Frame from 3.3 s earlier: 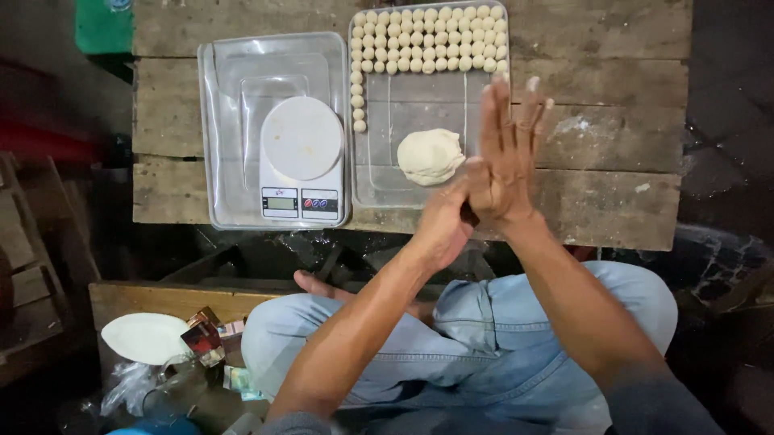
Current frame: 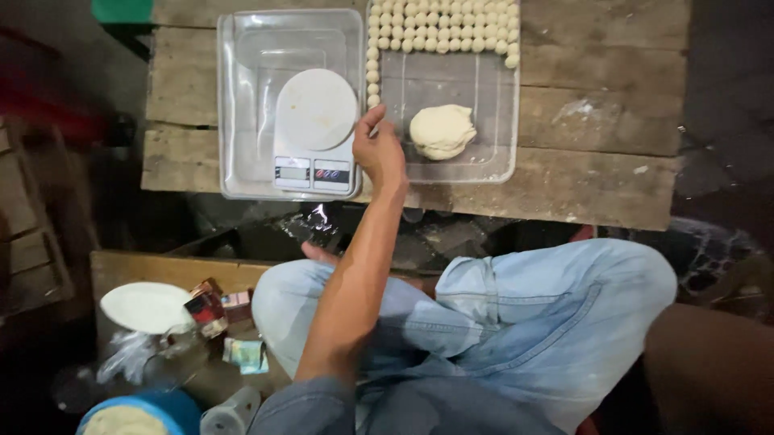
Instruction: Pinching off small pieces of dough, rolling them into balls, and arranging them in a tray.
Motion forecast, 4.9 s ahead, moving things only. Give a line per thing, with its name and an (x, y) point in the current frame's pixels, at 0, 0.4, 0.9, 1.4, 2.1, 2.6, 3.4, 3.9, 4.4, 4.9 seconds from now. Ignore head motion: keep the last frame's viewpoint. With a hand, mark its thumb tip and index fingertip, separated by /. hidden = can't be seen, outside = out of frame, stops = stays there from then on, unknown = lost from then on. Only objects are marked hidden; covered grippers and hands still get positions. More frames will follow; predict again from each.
small dough ball: hidden hidden hidden (469, 133) (456, 115) (325, 110) (421, 112) (456, 118) stops
left hand: (387, 126)/(382, 109) (426, 150)/(428, 111) (452, 178)/(458, 112) (447, 174)/(458, 114) (460, 125)/(454, 111) (327, 116)/(320, 113) (426, 119)/(423, 110) (448, 125)/(445, 113) (454, 127)/(455, 115) (456, 130)/(453, 102)
right hand: (656, 39)/outside (504, 134)/(511, 111) (460, 150)/(473, 120) (463, 141)/(472, 132) (482, 118)/(465, 112) (486, 118)/(477, 115) (453, 137)/(455, 116) (462, 132)/(467, 123) (465, 125)/(472, 116) (471, 120)/(479, 106)

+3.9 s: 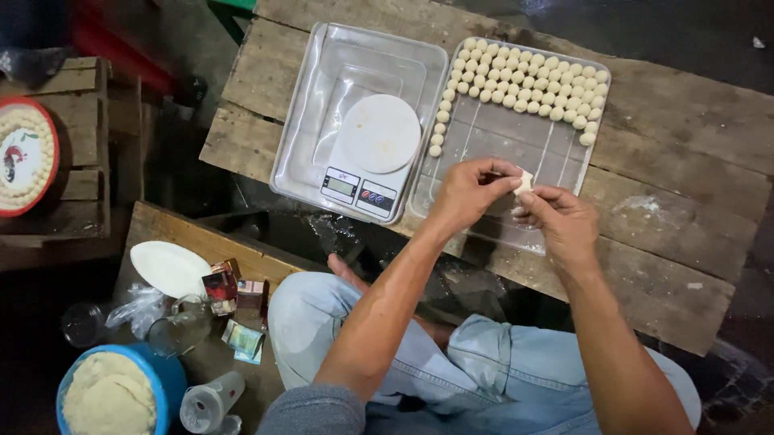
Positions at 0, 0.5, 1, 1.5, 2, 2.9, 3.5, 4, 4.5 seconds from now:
small dough ball: (524, 182) (529, 184) (527, 181) (530, 182) (546, 187) hidden hidden hidden hidden
left hand: (516, 187)/(516, 175) (522, 192)/(526, 181) (522, 194)/(527, 168) (528, 191)/(528, 178) (549, 187)/(550, 196) (510, 340)/(520, 312) (448, 316)/(511, 291) (479, 296)/(492, 297) (455, 354)/(470, 360)
right hand: (525, 196)/(532, 189) (531, 191)/(540, 184) (538, 188)/(550, 178) (540, 192)/(546, 185) (541, 199)/(559, 194) (486, 352)/(520, 290) (453, 333)/(479, 276) (414, 355)/(439, 292) (438, 425)/(460, 360)

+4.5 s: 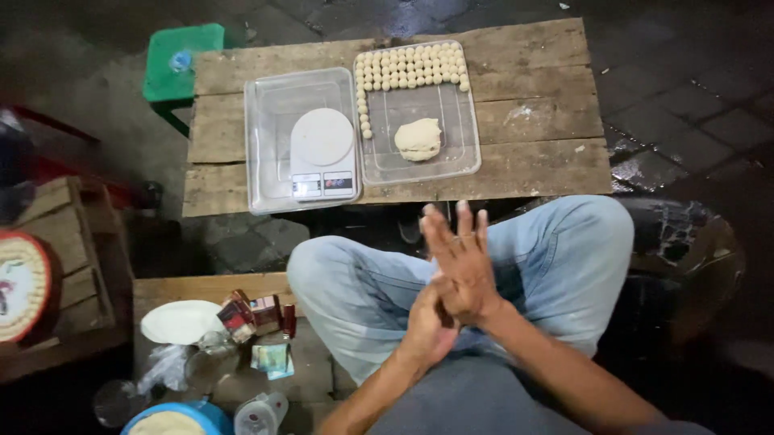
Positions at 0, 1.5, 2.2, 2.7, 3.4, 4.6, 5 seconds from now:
large dough lump: (418, 139) (418, 139) (418, 139) (418, 139) (419, 169) (420, 167) (404, 158)
small dough ball: hidden hidden (385, 158) (370, 157) hidden (358, 186) (358, 186)
left hand: (433, 276)/(446, 277) (385, 168)/(383, 154) (383, 161)/(387, 143) (388, 181)/(384, 166) (436, 214)/(427, 216) (426, 214)/(426, 217) (427, 215)/(428, 219)
right hand: (422, 288)/(414, 232) (522, 163)/(520, 161) (524, 161)/(522, 161) (482, 171)/(479, 152) (400, 177)/(400, 167) (413, 183)/(409, 162) (396, 160)/(405, 141)

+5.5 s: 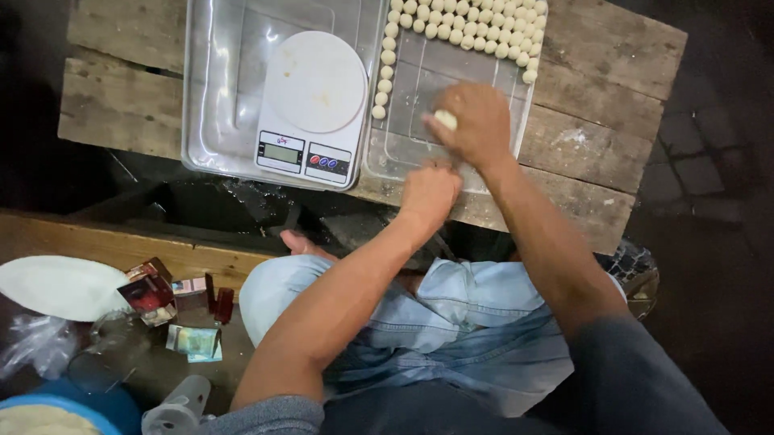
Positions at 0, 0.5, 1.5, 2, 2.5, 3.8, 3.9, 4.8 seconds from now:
large dough lump: (455, 122) (474, 127) (478, 132) (468, 127) (485, 125) (473, 113) (471, 114) (470, 103)
left hand: (447, 176)/(445, 180) (447, 179)/(445, 179) (445, 175)/(444, 182) (446, 175)/(446, 180) (442, 173)/(441, 174) (452, 152)/(478, 95) (445, 152)/(483, 102) (458, 130)/(487, 101)
right hand: (426, 114)/(441, 108) (492, 118)/(491, 97) (491, 137)/(491, 115) (443, 116)/(458, 108) (494, 123)/(498, 103) (473, 148)/(492, 121) (471, 144)/(489, 119) (476, 139)/(485, 123)

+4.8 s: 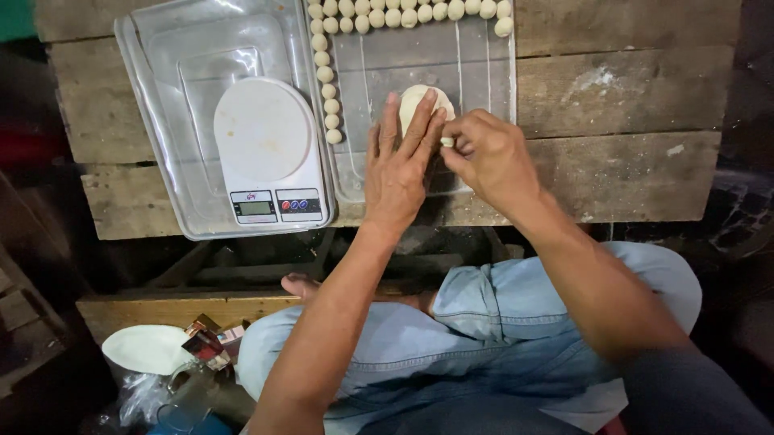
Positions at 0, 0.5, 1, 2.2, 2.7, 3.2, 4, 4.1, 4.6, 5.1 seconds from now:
small dough ball: (447, 141) (434, 139) (415, 122) (431, 143) (441, 129) (438, 133) (438, 149) (442, 143) (441, 139) (433, 137)
left hand: (427, 145)/(445, 107) (442, 154)/(445, 106) (406, 128)/(402, 111) (423, 150)/(427, 130) (436, 140)/(436, 126) (433, 141)/(434, 126) (429, 136)/(432, 140) (429, 133)/(436, 141) (431, 138)/(430, 128) (433, 145)/(430, 141)
right hand: (445, 153)/(446, 136) (444, 151)/(448, 126) (473, 129)/(452, 101) (437, 150)/(441, 130) (451, 139)/(457, 125) (441, 138)/(447, 133) (440, 156)/(446, 130) (440, 153)/(448, 135) (444, 152)/(451, 133) (432, 154)/(438, 136)

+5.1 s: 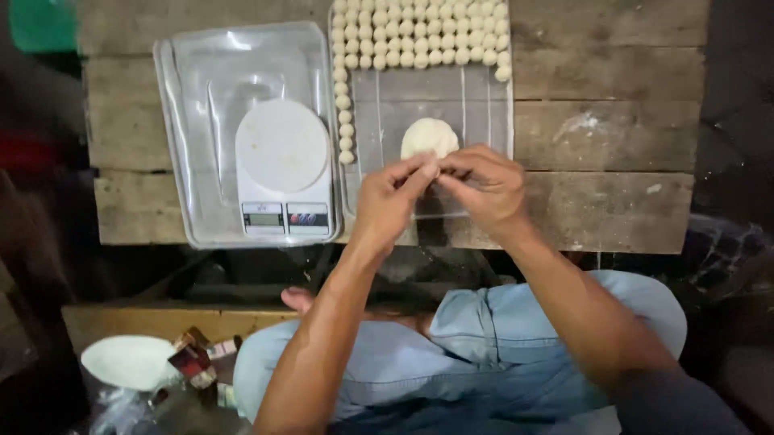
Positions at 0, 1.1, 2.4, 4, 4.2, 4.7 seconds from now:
small dough ball: (437, 170) (411, 148) (440, 171) hidden hidden hidden
left hand: (436, 177)/(433, 174) (401, 159)/(404, 141) (442, 175)/(442, 159) (460, 214)/(472, 207) (459, 212)/(470, 205) (431, 191)/(445, 167)
right hand: (435, 186)/(441, 170) outside (446, 187)/(453, 166) (443, 200)/(453, 137) (412, 244)/(402, 183) (426, 193)/(436, 134)

